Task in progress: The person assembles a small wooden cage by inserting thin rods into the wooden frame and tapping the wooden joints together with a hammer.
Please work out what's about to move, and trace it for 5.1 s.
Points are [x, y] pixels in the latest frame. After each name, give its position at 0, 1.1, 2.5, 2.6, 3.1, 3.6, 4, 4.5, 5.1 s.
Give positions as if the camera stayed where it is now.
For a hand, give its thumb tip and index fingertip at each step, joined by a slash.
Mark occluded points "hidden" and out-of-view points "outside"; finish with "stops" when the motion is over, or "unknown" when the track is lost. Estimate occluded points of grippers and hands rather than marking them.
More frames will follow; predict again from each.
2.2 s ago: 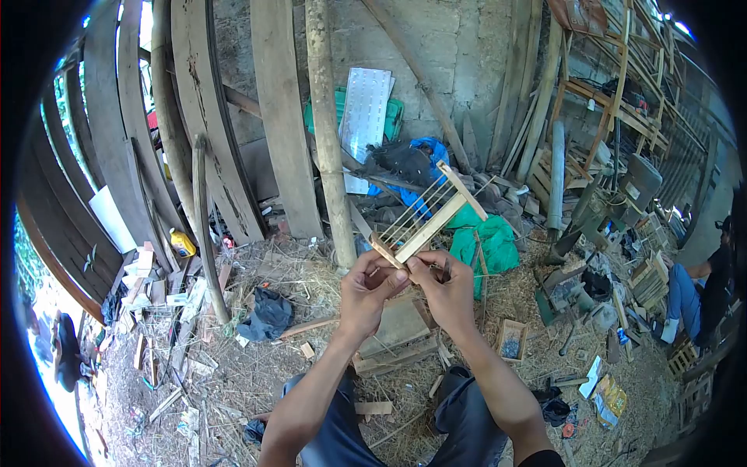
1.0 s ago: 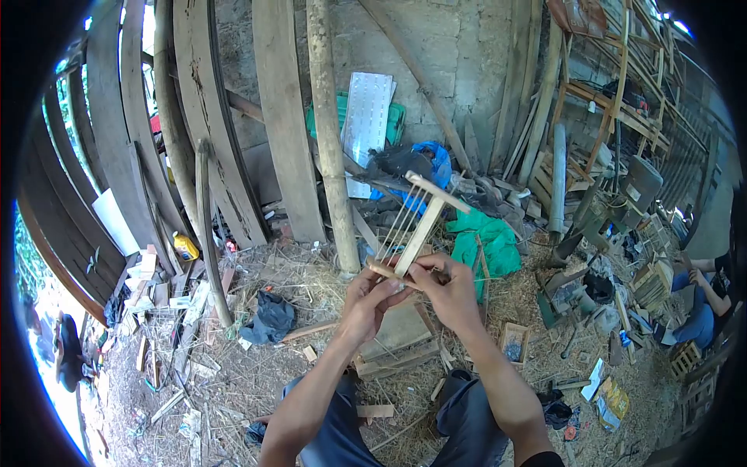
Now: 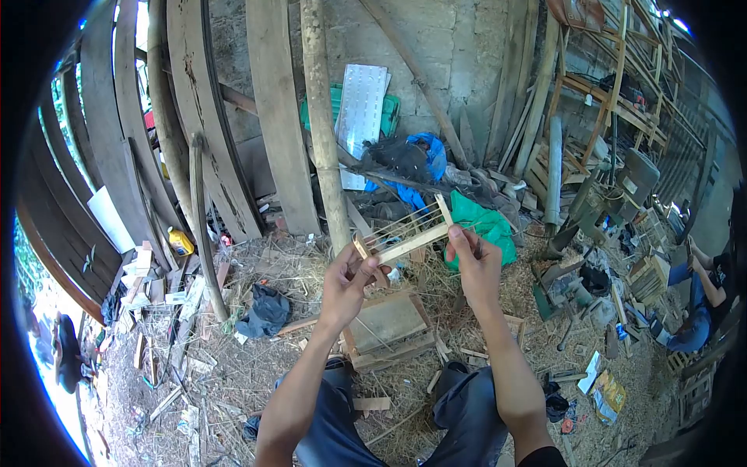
small wooden cage frame with thin rods: [407, 237] [434, 280] [461, 343] [461, 343] [461, 343] [462, 346] [469, 299] [389, 293] [380, 306]
wooden-handled claw hammer: [567, 377] [567, 377] [567, 377] [567, 375] [541, 368] [516, 356] [522, 319] [429, 294] [413, 308]
left hand: [375, 257]/[376, 244] [408, 286]/[411, 290] [507, 352]/[505, 354] [518, 353]/[517, 354] [493, 323]/[492, 323] [466, 341]/[460, 337] [464, 304]/[462, 296] [391, 298]/[389, 285] [380, 310]/[374, 297]
right hand: [453, 230]/[445, 241] [466, 265]/[469, 278] [549, 367]/[550, 364] [552, 376]/[554, 372] [534, 358]/[536, 352] [512, 344]/[513, 343] [518, 313]/[521, 312] [402, 288]/[409, 284] [386, 294]/[395, 293]

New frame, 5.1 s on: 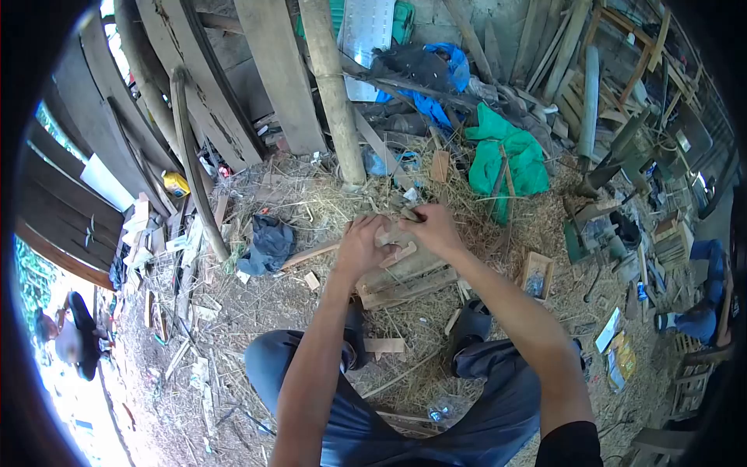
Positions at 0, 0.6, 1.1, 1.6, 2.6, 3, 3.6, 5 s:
small wooden cage frame with thin rods: [393, 242] [395, 241] [394, 245] [399, 247] [405, 248] [404, 246] [401, 257] [399, 255]
wooden-handled claw hammer: [435, 242] [428, 243] [427, 244] [433, 257] [432, 256] [435, 258] [435, 267] [428, 266]
left hand: [394, 245]/[386, 228] [384, 219]/[383, 216] [389, 225]/[383, 223] [387, 234]/[386, 230] [390, 238]/[392, 232] [395, 241]/[393, 237] [393, 243]/[390, 240] [392, 247]/[390, 242]
right hand: [401, 224]/[413, 223] [399, 226]/[406, 223] [399, 232]/[405, 225] [398, 230]/[402, 224] [399, 228]/[404, 225] [403, 224]/[404, 223] [418, 260]/[427, 246] [409, 259]/[417, 244]

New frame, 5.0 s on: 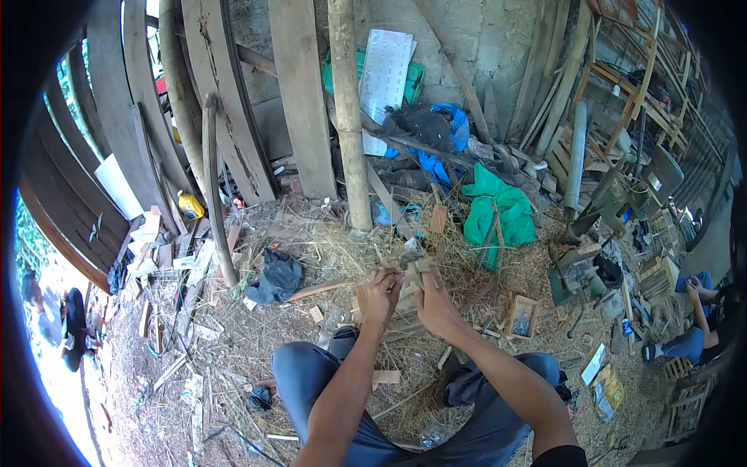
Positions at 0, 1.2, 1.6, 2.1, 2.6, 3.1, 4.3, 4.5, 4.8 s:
wooden-handled claw hammer: [430, 297] [430, 297] [429, 297] [433, 302] [440, 304] [438, 312] [434, 314] [433, 316] [439, 306]
right hand: [416, 288]/[423, 278] [419, 288]/[424, 276] [418, 287]/[422, 276] [418, 289]/[423, 279] [426, 278]/[429, 276] [425, 285]/[426, 288] [427, 282]/[421, 289] [422, 286]/[418, 294] [424, 287]/[429, 274]

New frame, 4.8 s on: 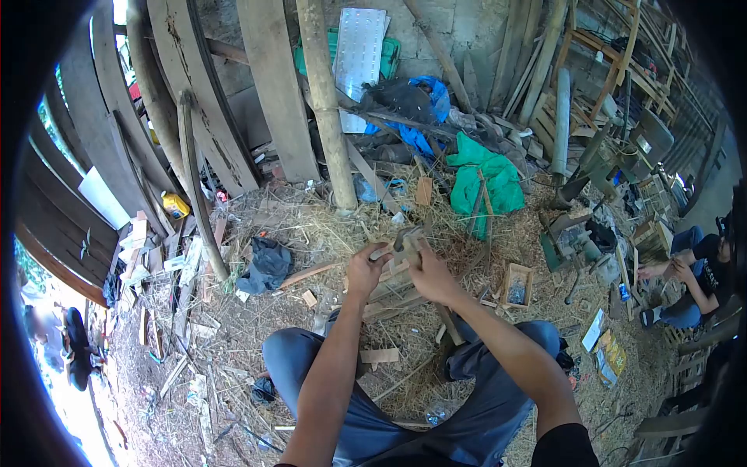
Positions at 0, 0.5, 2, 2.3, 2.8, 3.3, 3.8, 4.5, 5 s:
small wooden cage frame with thin rods: [393, 258] [391, 260] [394, 258] [392, 261] [394, 258] [423, 261] [412, 250] [414, 263] [415, 266]
wooden-handled claw hammer: [430, 278] [423, 274] [421, 278] [421, 282] [424, 269] [455, 253] [450, 246] [440, 276] [438, 277]
left hand: [390, 256]/[384, 245] [388, 257]/[382, 247] [389, 259]/[383, 248] [388, 262]/[382, 250] [389, 258]/[382, 247] [407, 225]/[407, 217] [406, 223]/[407, 223] [409, 266]/[409, 256] [405, 268]/[407, 264]
right hand: [413, 259]/[417, 246] [413, 273]/[418, 261] [411, 276]/[418, 267] [412, 277]/[418, 267] [416, 266]/[422, 257] [425, 246]/[440, 230] [425, 239]/[439, 233] [432, 272]/[438, 274] [432, 274]/[438, 274]

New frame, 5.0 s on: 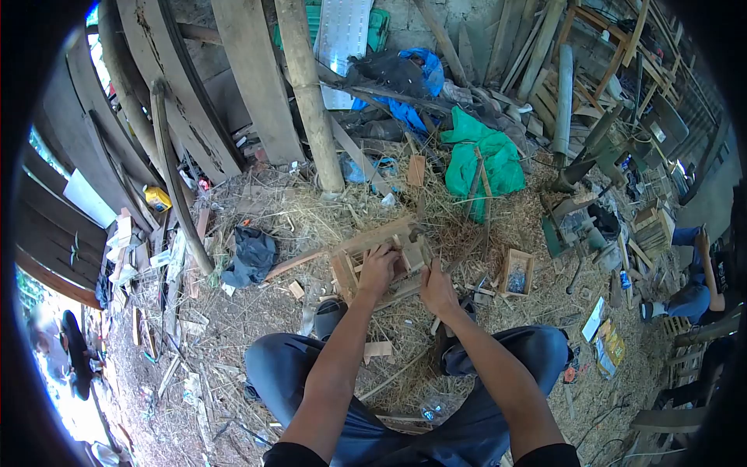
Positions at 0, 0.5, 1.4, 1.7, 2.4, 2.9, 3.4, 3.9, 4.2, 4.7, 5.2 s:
small wooden cage frame with thin rods: [406, 258] [406, 258] [406, 250] [394, 241] [396, 248] [392, 251] [393, 251] [393, 251] [393, 249] [390, 245] [392, 243]
wooden-handled claw hammer: [432, 272] [433, 275] [434, 267] [430, 244] [438, 250] [435, 277] [432, 279] [432, 276] [430, 271] [418, 274] [420, 268]
left hand: [395, 260]/[398, 256] [393, 262]/[399, 256] [395, 260]/[396, 244] [397, 242]/[383, 228] [385, 248]/[380, 236] stops
right hand: [425, 269]/[432, 268] [425, 269]/[432, 269] [422, 261]/[433, 259] [408, 245]/[425, 234] [425, 235]/[429, 238] [428, 247]/[422, 262] [422, 252]/[420, 267] [422, 254]/[423, 262] [415, 259]/[424, 255] [411, 267]/[418, 253] [409, 266]/[417, 260]

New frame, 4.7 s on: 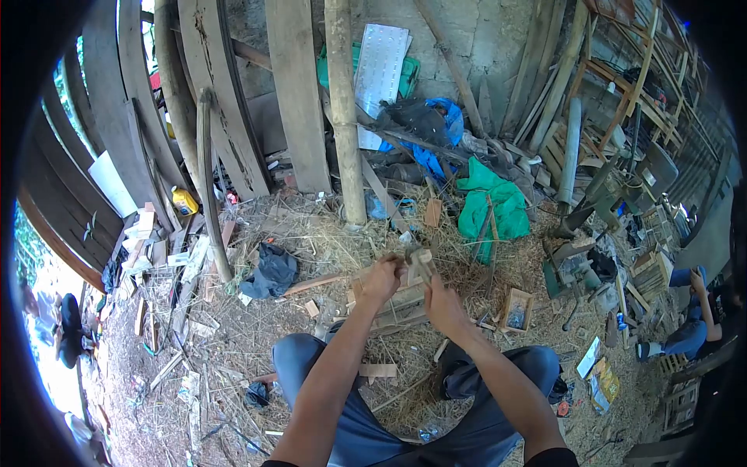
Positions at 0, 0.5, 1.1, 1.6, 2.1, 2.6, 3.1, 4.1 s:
small wooden cage frame with thin rods: [410, 271] [412, 268] [409, 272] [412, 270] [411, 273] [421, 254] [424, 279] [424, 262]
wooden-handled claw hammer: [434, 292] [436, 288] [435, 291] [443, 284] [436, 290] [470, 258] [483, 262] [483, 256]
left hand: [403, 270]/[404, 262] [403, 268]/[402, 261] [401, 269]/[400, 261] [401, 268]/[399, 261] [402, 270]/[400, 262] [409, 233]/[410, 232] [424, 230]/[428, 242] [420, 258]/[419, 253]
right hand: [429, 285]/[436, 275] [427, 285]/[434, 281] [427, 287]/[434, 285] [436, 278]/[443, 277] [431, 282]/[437, 270] [455, 246]/[463, 248] [459, 252]/[471, 250] [464, 239]/[478, 242]

